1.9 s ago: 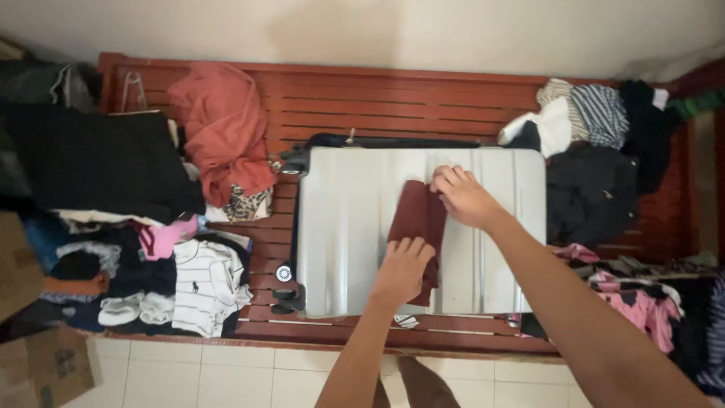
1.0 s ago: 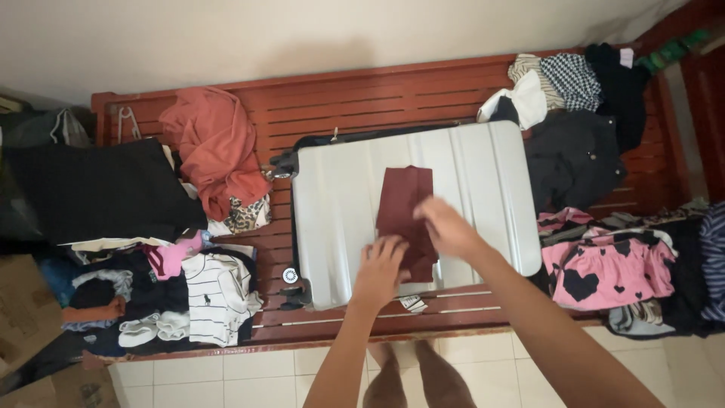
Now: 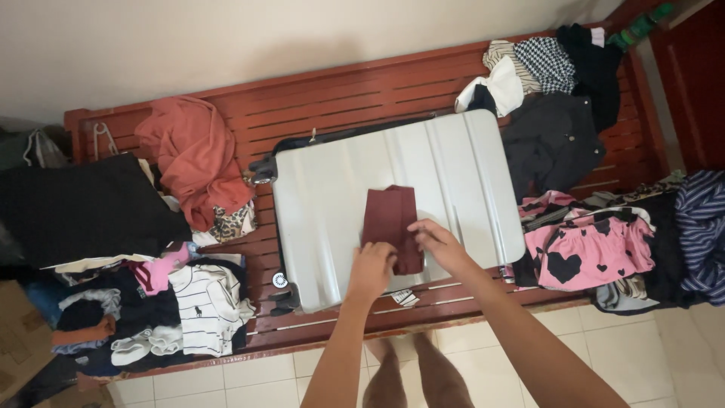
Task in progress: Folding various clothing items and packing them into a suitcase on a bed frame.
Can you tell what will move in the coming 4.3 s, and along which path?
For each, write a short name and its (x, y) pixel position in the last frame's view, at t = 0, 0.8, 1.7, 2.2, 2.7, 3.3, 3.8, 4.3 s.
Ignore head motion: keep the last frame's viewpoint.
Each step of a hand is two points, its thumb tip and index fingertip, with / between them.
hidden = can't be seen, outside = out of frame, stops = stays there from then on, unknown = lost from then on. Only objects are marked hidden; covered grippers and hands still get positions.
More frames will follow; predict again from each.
maroon garment: (391, 227) (390, 225) (393, 226) (392, 238) (394, 251) (392, 249) (393, 251) (396, 246)
left hand: (393, 264)/(396, 250) (388, 247)/(385, 243) (371, 235)/(376, 223) (376, 233)/(385, 219) (376, 235)/(384, 229) (370, 237)/(372, 233) (382, 247)/(382, 227) (384, 255)/(384, 238)
right hand: (419, 237)/(411, 231) (408, 233)/(405, 223) (412, 237)/(403, 230) (406, 233)/(398, 225) (408, 241)/(397, 234) (409, 248)/(396, 240) (398, 236)/(395, 230) (395, 264)/(391, 234)

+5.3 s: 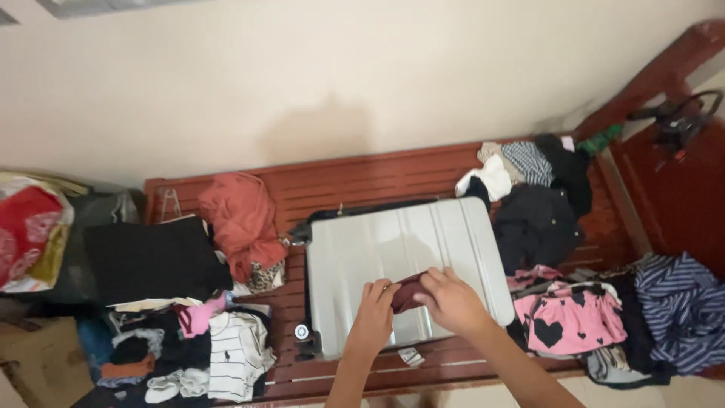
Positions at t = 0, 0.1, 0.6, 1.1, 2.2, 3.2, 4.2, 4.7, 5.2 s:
maroon garment: (408, 292) (414, 289) (397, 287) (386, 287) (373, 289) (389, 294) (394, 279) (413, 277) (406, 278)
left hand: (389, 310)/(399, 285) (381, 313)/(394, 284) (381, 296)/(366, 272) (379, 288)/(356, 259) (366, 289)/(339, 264) (384, 283)/(372, 264) (353, 287)/(351, 262) (406, 317)/(408, 286) (367, 292)/(380, 273)
right hand: (418, 296)/(427, 287) (425, 286)/(437, 282) (406, 303)/(413, 292) (418, 308)/(413, 283) (409, 314)/(399, 280) (413, 299)/(409, 298) (443, 288)/(436, 279) (442, 296)/(444, 290) (421, 301)/(437, 292)

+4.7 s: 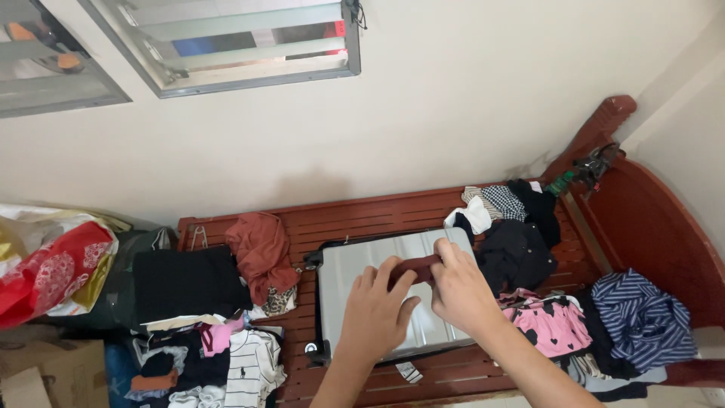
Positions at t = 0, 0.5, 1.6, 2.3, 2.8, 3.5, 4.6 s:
maroon garment: (413, 270) (409, 272) (395, 274) (395, 281) (405, 286) stops
left hand: (410, 298)/(410, 273) (379, 286)/(388, 269) (402, 281)/(386, 262) (393, 283)/(377, 259) (402, 279)/(397, 259) (395, 274)/(375, 250) (373, 272)/(390, 271)
right hand: (438, 285)/(438, 280) (421, 288)/(433, 280) (424, 297)/(419, 274) (424, 304)/(418, 279) (419, 284)/(423, 274) (414, 287)/(405, 264) (429, 302)/(425, 282)

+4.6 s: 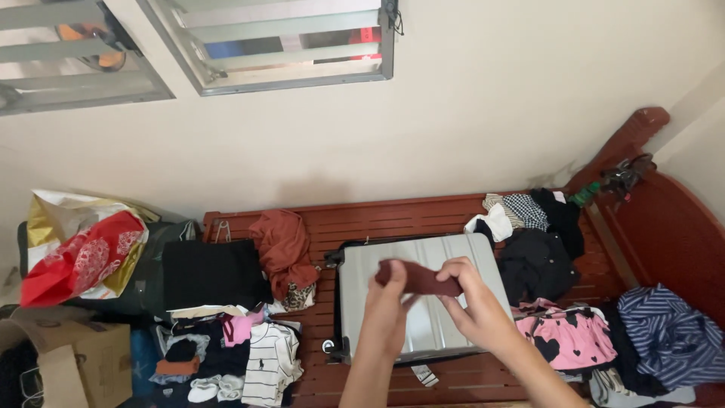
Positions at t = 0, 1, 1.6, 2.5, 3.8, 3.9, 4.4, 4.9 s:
maroon garment: (419, 279) (372, 302) (306, 353) (224, 402) (208, 378) (201, 374) (193, 371) (198, 368)
left hand: (390, 264)/(406, 265) (352, 314)/(340, 306) (280, 374)/(271, 371) outside (200, 383)/(190, 384) (195, 379)/(178, 385) (202, 384)/(182, 381) (198, 381)/(199, 378)
right hand: (444, 297)/(442, 276) (391, 282)/(384, 278) (320, 340)/(315, 331) (238, 387)/(233, 377) (219, 378)/(215, 367) (213, 377)/(206, 360) (217, 375)/(203, 363) (223, 349)/(220, 351)

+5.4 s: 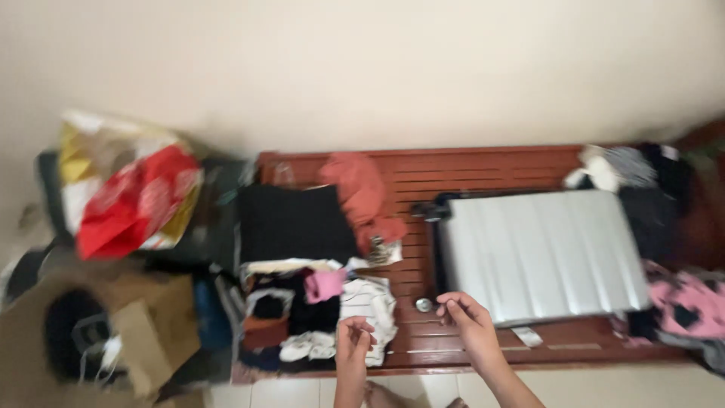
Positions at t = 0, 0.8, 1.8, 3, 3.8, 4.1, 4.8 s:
small black top with straps: (642, 230) (642, 230) (642, 230) (642, 230) (601, 208) (663, 184) outside
left hand: (366, 334)/(363, 321) (570, 303)/(579, 301) (682, 233)/(680, 237) (593, 226)/(596, 189) (594, 229)/(588, 193) (607, 225)/(592, 197) (710, 195)/(699, 201)
right hand: (450, 301)/(439, 301) outside/(713, 340) outside (633, 215)/(632, 212) (610, 190)/(606, 187) (694, 158)/(692, 154) outside

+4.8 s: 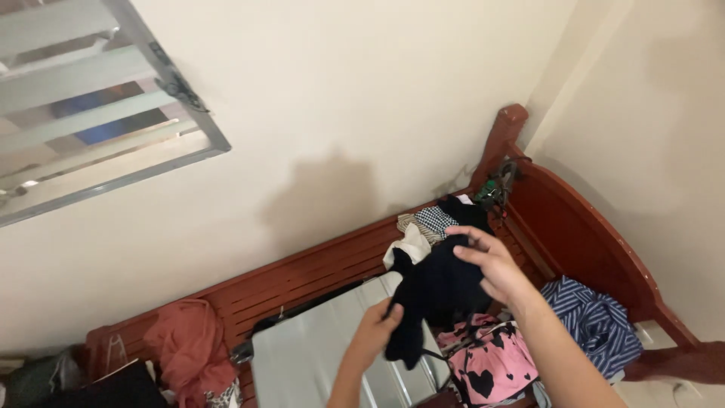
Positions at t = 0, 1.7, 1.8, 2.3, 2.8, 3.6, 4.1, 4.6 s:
small black top with straps: (433, 292) (320, 349) (335, 342) (369, 334) (383, 329) (352, 339) (390, 347) (422, 322)
left hand: (401, 307)/(405, 308) (286, 305)/(300, 297) (305, 303)/(329, 310) (361, 323)/(351, 292) (345, 341)/(365, 325) (308, 343)/(316, 346) (357, 321)/(355, 287) (392, 327)/(378, 297)
right hand: (456, 251)/(448, 233) (340, 352)/(334, 331) (354, 339)/(347, 322) (387, 317)/(376, 312) (396, 319)/(402, 315) (462, 314)/(467, 289) (393, 328)/(396, 298) (433, 303)/(440, 281)

